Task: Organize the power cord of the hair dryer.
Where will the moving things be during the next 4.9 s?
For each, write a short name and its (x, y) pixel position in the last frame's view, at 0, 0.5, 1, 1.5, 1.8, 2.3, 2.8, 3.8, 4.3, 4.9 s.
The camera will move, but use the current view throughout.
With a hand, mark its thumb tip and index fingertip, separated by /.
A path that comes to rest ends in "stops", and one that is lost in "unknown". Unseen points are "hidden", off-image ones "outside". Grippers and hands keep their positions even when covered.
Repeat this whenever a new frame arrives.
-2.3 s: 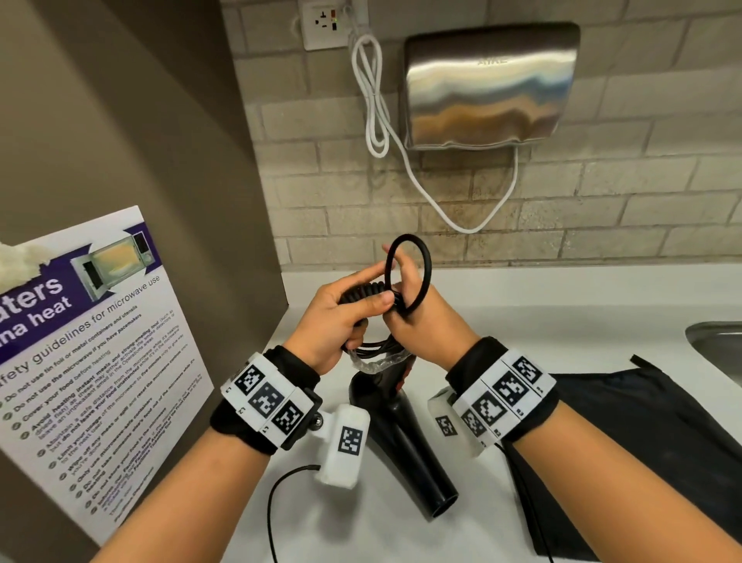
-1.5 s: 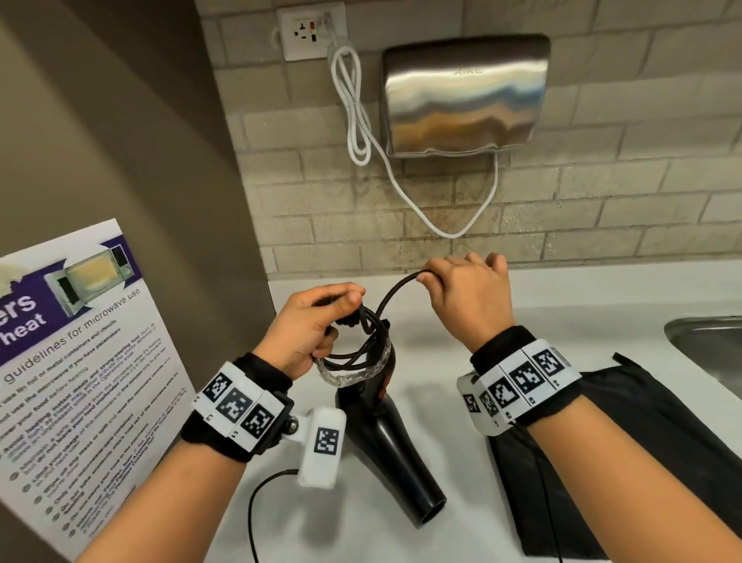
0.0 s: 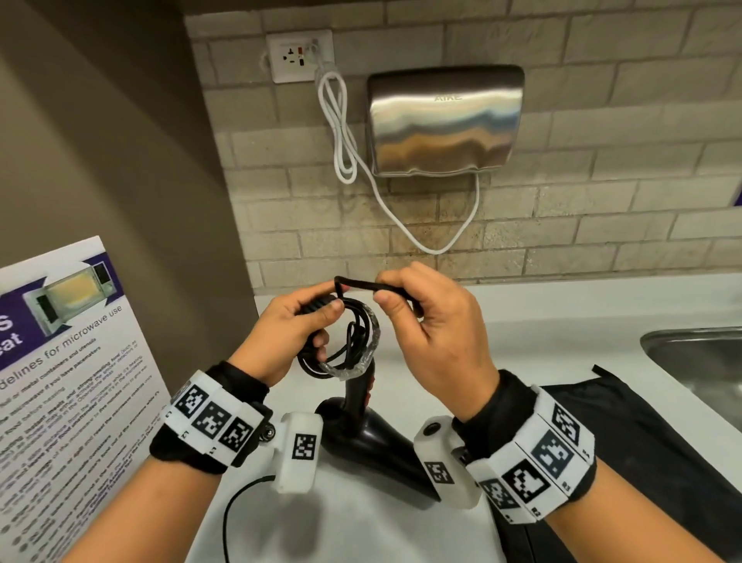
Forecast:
black hair dryer with power cord: (362, 432) (362, 437) (368, 447) (368, 447) (371, 448) (374, 447) (375, 447) (376, 447) (375, 446) (373, 443)
left hand: (344, 306)/(352, 283) (335, 283)/(348, 282) (362, 297)/(380, 293) (382, 324)/(399, 311) (389, 302)/(400, 312) (385, 342)/(397, 304) (395, 333)/(407, 298) (377, 289)/(396, 285) (400, 339)/(410, 298) (387, 325)/(392, 310)
right hand: (379, 282)/(369, 285) (389, 312)/(380, 311) (367, 347)/(374, 342) (361, 335)/(352, 293) (365, 331)/(376, 319) (408, 312)/(415, 298) (422, 256)/(431, 254) (364, 337)/(370, 306) (382, 334)/(390, 301) (369, 338)/(387, 282)

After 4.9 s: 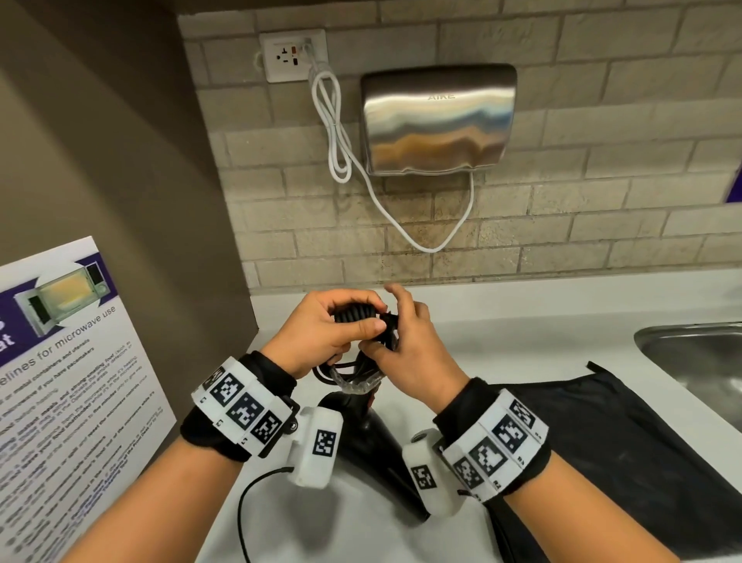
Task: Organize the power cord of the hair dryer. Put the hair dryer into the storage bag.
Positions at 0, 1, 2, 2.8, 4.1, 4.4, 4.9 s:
black hair dryer with power cord: (368, 440) (367, 446) (355, 398) (364, 376) (373, 372) stops
black fabric storage bag: (612, 453) (612, 453) (612, 453) (612, 453) (547, 462) (502, 492) (459, 436)
left hand: (381, 323)/(386, 308) (378, 349)/(391, 343) (325, 377)/(333, 359) (267, 479)/(288, 454) (446, 391)/(459, 388) (456, 384)/(460, 404) (407, 357)/(435, 363)
right hand: (364, 336)/(382, 280) (385, 304)/(403, 269) (392, 422)/(392, 400) (401, 411)/(389, 366) (462, 403)/(457, 395) (481, 390)/(473, 383) (514, 436)/(516, 401)

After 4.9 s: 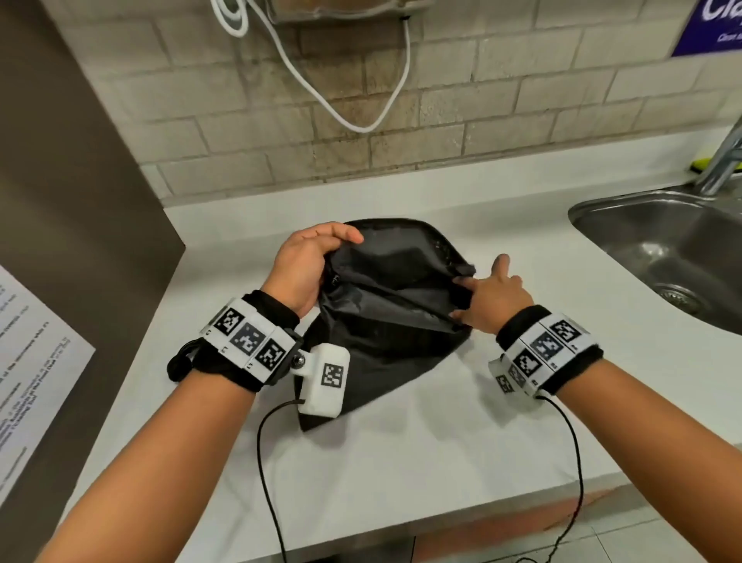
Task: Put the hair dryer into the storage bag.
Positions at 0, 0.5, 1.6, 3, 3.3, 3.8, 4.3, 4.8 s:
black hair dryer with power cord: (301, 266) (301, 266) (301, 266) (354, 126) (358, 177) (367, 144) (353, 204) (326, 227)
black fabric storage bag: (388, 313) (367, 323) (194, 252) (210, 314) (261, 337) (238, 341) (247, 364) (213, 325)
left hand: (337, 246)/(364, 246) (327, 304)/(318, 286) (199, 229)/(182, 191) (218, 326)/(242, 279) (231, 354)/(278, 327) (239, 344)/(281, 303) (241, 349)/(272, 301) (203, 283)/(237, 260)
right hand: (452, 312)/(455, 281) (471, 261)/(448, 266) (345, 237)/(343, 243) (284, 197)/(302, 170) (309, 263)/(320, 221) (291, 240)/(315, 198) (314, 288)/(317, 252) (314, 296)/(318, 255)

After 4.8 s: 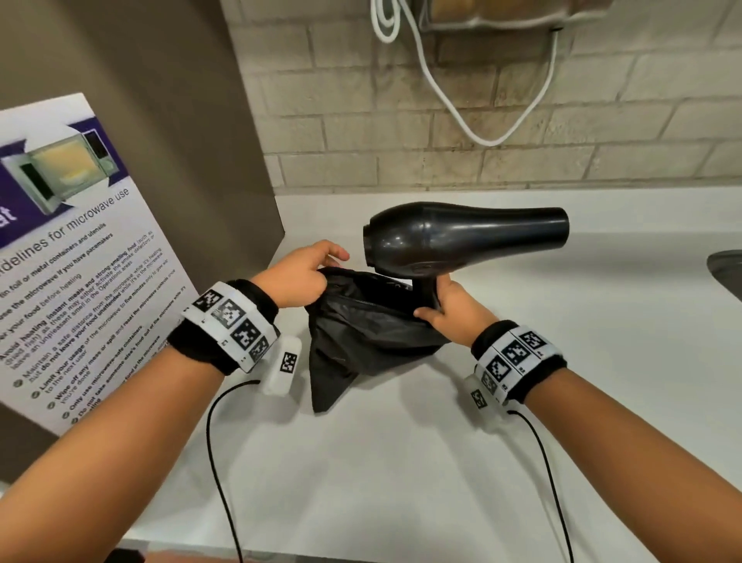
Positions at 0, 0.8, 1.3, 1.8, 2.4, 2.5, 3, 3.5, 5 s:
black hair dryer with power cord: (443, 240) (429, 251) (443, 251) (390, 237) (367, 253) (372, 250) hidden hidden hidden
black fabric storage bag: (365, 331) (383, 297) (416, 306) (419, 302) (436, 307) (434, 309) (445, 293) (427, 301) (388, 320)
left hand: (318, 276)/(350, 258) (378, 211)/(393, 196) (463, 276)/(465, 191) (397, 267)/(403, 204) (364, 282)/(368, 225) (358, 264)/(369, 219) (389, 273)/(384, 239) (384, 279)/(397, 235) (367, 261)/(370, 248)
right hand: (415, 307)/(423, 265) (423, 322)/(414, 277) (429, 314)/(419, 299) (485, 306)/(491, 294) (507, 271)/(511, 214) (512, 269)/(502, 210) (558, 222)/(535, 215) (472, 235)/(461, 235) (387, 245)/(374, 241)

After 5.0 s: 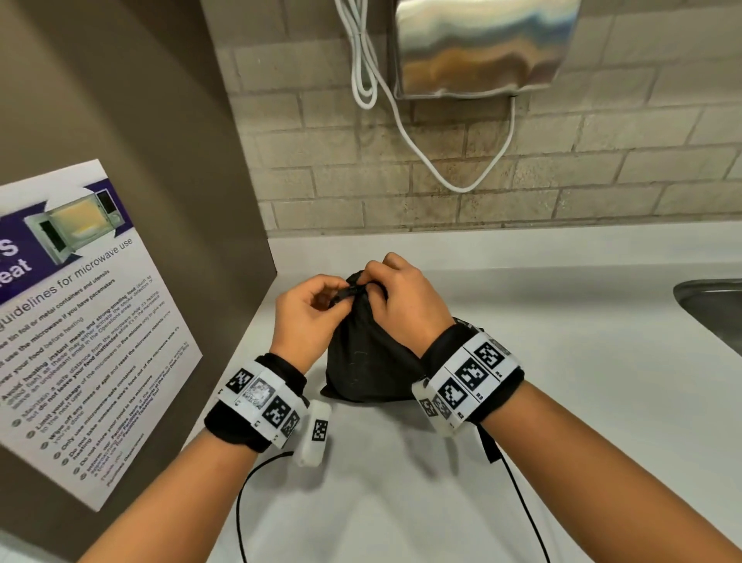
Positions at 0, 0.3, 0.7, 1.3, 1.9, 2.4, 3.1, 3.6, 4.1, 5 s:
black fabric storage bag: (371, 354) (374, 359) (377, 354) (378, 348) (423, 338) (430, 319) (363, 317) (334, 294) (333, 291) (323, 279)
left hand: (350, 299)/(353, 288) (354, 300)/(358, 292) (358, 303)/(355, 300) (355, 287)/(346, 297) (330, 288)/(328, 282) (342, 312)/(348, 288) (281, 273)/(296, 265) (296, 246)/(279, 248) (299, 270)/(287, 250) (282, 304)/(296, 279)
right hand: (368, 284)/(356, 280) (340, 295)/(354, 287) (364, 298)/(360, 287) (390, 267)/(384, 272) (549, 298)/(519, 294) (526, 244)/(520, 238) (463, 262)/(438, 269) (397, 256)/(394, 254) (357, 253)/(365, 242) (361, 298)/(358, 271)

